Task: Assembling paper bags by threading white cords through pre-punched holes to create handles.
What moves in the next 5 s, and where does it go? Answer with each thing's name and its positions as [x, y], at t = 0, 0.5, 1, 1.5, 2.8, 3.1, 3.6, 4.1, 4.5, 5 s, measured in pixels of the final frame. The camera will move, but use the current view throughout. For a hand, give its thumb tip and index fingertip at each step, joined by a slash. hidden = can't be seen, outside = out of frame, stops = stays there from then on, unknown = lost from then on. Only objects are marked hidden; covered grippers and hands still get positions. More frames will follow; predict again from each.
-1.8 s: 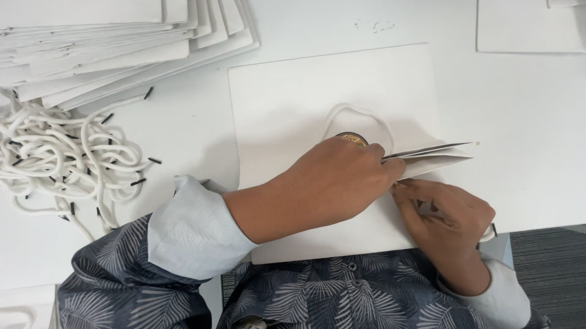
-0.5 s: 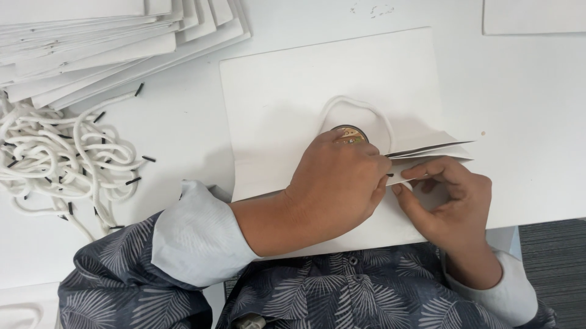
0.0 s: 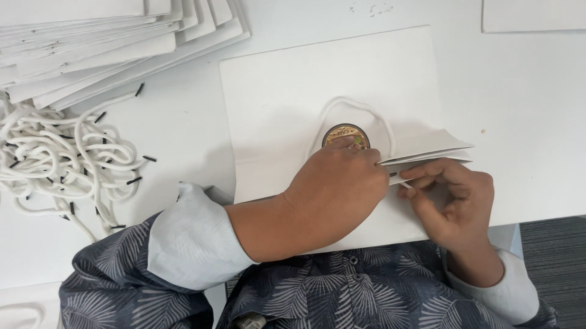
white paper bag with round logo: [337, 142] [329, 142] [348, 146] [347, 148] [351, 147] [353, 145] stops
white cord with black tips: [406, 186] [443, 226] [420, 212] [435, 191] [388, 186] hidden hidden hidden hidden hidden
left hand: [363, 190]/[360, 190] [326, 210]/[326, 199] [306, 197]/[314, 177] [326, 180]/[326, 169] [330, 187]/[317, 189] [334, 190]/[321, 192] [340, 201]/[329, 200] [326, 210]/[325, 203] [333, 204]/[327, 202] [329, 198]/[318, 202]
right hand: [413, 188]/[410, 176] [457, 256]/[437, 211] [431, 240]/[434, 198] [378, 224]/[377, 210] [333, 205]/[344, 203] [338, 196]/[352, 198] [342, 193]/[358, 190] [344, 203]/[354, 185] [342, 203]/[353, 183] [337, 203]/[351, 189]

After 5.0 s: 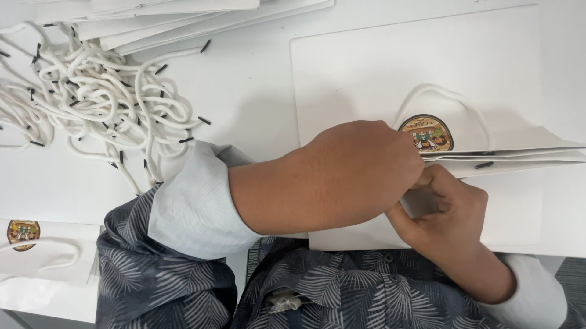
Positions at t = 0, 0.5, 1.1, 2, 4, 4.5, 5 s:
white paper bag with round logo: [419, 130] [421, 131] [421, 131] [396, 138] hidden hidden hidden
white cord with black tips: hidden [404, 191] [424, 182] [456, 258] hidden hidden hidden
left hand: [382, 187]/[369, 189] [381, 182]/[371, 183] [382, 189]/[372, 189] [382, 185]/[410, 157] [383, 310]/[397, 219] [311, 180]/[289, 138] [318, 175]/[305, 108]
right hand: [386, 194]/[404, 182] [388, 193]/[402, 185] [388, 194]/[403, 179] [454, 259]/[472, 249] unknown

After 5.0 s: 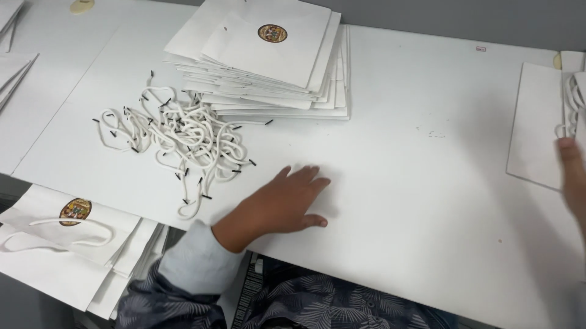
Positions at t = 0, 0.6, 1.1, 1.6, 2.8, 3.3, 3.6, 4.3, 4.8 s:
white paper bag with round logo: [261, 38] [262, 50] [367, 107] [439, 179] [386, 201] [381, 194] [382, 198] stops
white cord with black tips: hidden hidden hidden hidden hidden hidden hidden [242, 152] [248, 127]
left hand: [325, 220]/[326, 174] [304, 106]/[294, 83] [386, 166]/[393, 157] [372, 186]/[369, 160] [387, 240]/[365, 171] [379, 206]/[375, 142] [381, 203]/[380, 148] [244, 161]/[245, 148] [244, 101]/[253, 99]
right hand: [534, 156]/[557, 154] [399, 208]/[399, 187] [427, 187]/[414, 153] [516, 193]/[503, 159] [388, 199]/[384, 165] [385, 221]/[389, 171] [386, 217]/[387, 169] [382, 235]/[378, 187] [377, 230]/[380, 192]

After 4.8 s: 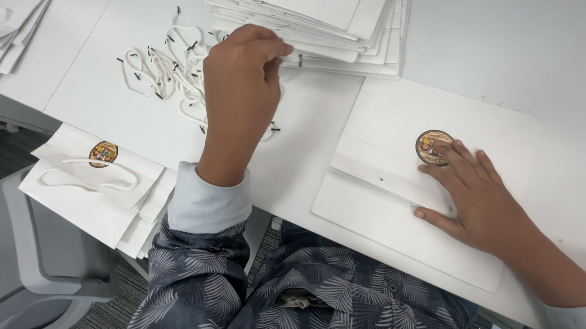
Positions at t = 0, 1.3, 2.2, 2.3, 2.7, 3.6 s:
white cord with black tips: [279, 87] [457, 138] [431, 148] [438, 166] [456, 158] [502, 139]
white cord with black tips: [271, 126] [469, 157] [488, 159] [459, 174] [507, 171] [506, 197]
left hand: [276, 54]/[286, 51] [439, 147]/[452, 147] [437, 147]/[463, 148] [447, 167]/[471, 168] [433, 137]/[454, 140] [368, 91]/[359, 73]
right hand: [416, 212]/[424, 169] [473, 170]/[469, 163] [485, 166]/[483, 131] [438, 188]/[443, 153] [486, 170]/[480, 172] [540, 143]/[534, 140]

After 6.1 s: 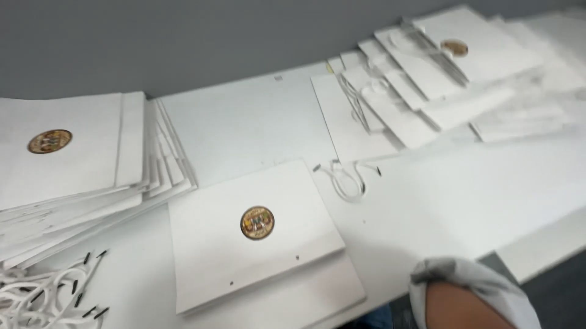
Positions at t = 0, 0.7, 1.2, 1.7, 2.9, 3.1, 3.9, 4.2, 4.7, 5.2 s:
white paper bag with round logo: [263, 245] [263, 245] [263, 245] [271, 213] [273, 207] [273, 208] [272, 206] [265, 203] stops
white cord with black tips: [346, 194] [346, 194] [346, 194] [342, 164] [276, 174] [308, 178] [264, 161] [257, 152] [270, 153] [271, 152]
left hand: [162, 192]/[151, 175] [123, 237]/[114, 213] [257, 279]/[243, 215] [297, 247]/[295, 202] [300, 234]/[299, 202] [298, 236]/[299, 203] [297, 234]/[294, 209] [285, 226]/[282, 217] [292, 229]/[288, 224] [291, 230]/[286, 224]

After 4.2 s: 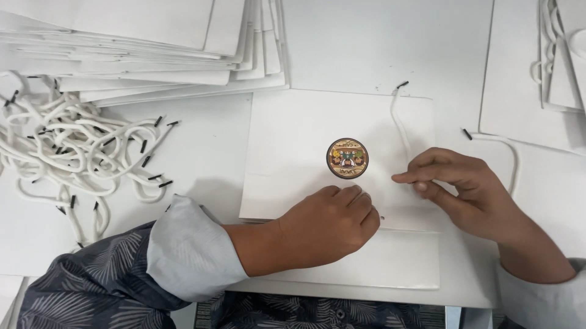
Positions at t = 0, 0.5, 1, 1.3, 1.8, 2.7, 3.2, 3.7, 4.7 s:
white paper bag with round logo: [341, 187] [344, 186] [345, 186] [344, 187] [343, 186] [342, 186] [343, 186] [341, 188] [351, 196]
white cord with black tips: [403, 137] [408, 142] [411, 141] [411, 143] [409, 142] [408, 141] [409, 142] [406, 143] [425, 192]
left hand: [358, 223]/[358, 212] [368, 231]/[368, 225] [369, 233]/[365, 224] [369, 225]/[368, 217] [367, 224]/[365, 214] [380, 220]/[366, 220] [367, 222]/[366, 216] [379, 221]/[361, 218] [347, 252]/[368, 206]
right hand: [418, 185]/[402, 176] [400, 221]/[395, 210] [396, 221]/[393, 207] [400, 236]/[389, 212] [403, 223]/[398, 208] [400, 215]/[399, 208] [401, 224]/[392, 206] [409, 205]/[399, 209] [398, 141]/[407, 127]

